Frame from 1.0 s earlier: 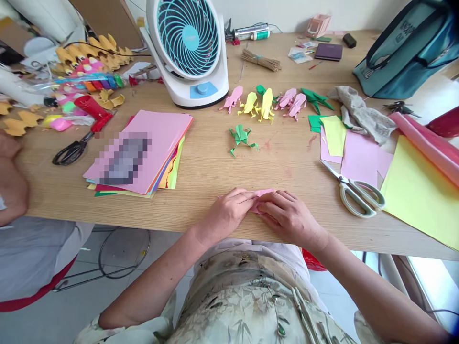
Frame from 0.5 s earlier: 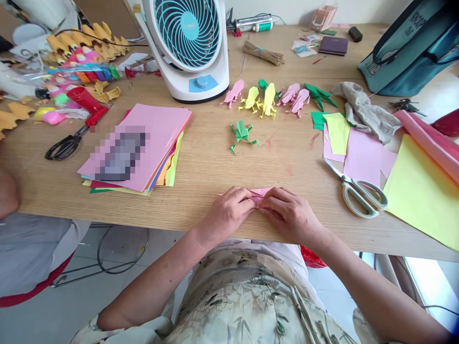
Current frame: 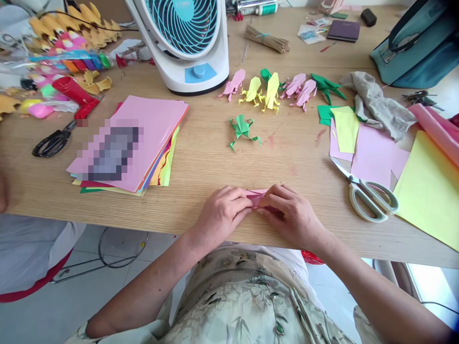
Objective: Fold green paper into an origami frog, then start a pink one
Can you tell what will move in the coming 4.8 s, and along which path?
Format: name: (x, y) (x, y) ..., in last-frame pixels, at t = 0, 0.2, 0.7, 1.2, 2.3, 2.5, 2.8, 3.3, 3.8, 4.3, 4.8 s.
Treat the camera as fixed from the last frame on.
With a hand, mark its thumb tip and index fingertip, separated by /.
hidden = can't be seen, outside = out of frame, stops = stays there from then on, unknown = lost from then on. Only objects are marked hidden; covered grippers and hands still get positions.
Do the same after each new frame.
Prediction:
partly folded pink origami paper: (256, 198) (252, 197) (252, 198) (248, 197) (241, 197) stops
left hand: (252, 207)/(254, 207) (245, 205)/(248, 207) (244, 204)/(246, 204) (242, 204)/(245, 206) (227, 196)/(225, 201) (226, 197)/(226, 200) (226, 195)/(222, 200) (218, 195)/(219, 199) (223, 195)/(220, 200) (223, 195)/(219, 199) (220, 200)/(226, 186)
right hand: (262, 208)/(259, 210) (262, 206)/(261, 210) (264, 210)/(254, 208) (257, 206)/(255, 208) (259, 198)/(250, 201) (260, 199)/(248, 201) (263, 200)/(245, 201) (262, 201)/(245, 201) (261, 202)/(242, 200) stops

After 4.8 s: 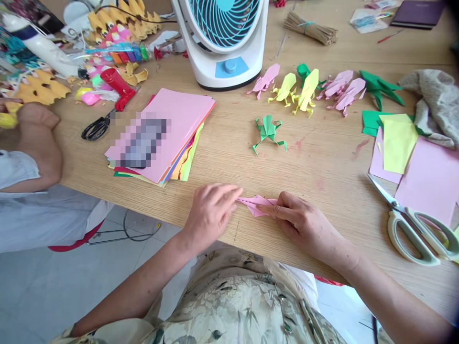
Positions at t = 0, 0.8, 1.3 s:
partly folded pink origami paper: (257, 204) (259, 206) (273, 207)
left hand: (236, 204)/(244, 191) (257, 242)/(256, 199) (268, 260)/(270, 207)
right hand: (278, 214)/(256, 208) (277, 213)/(258, 210) (284, 213)/(281, 215)

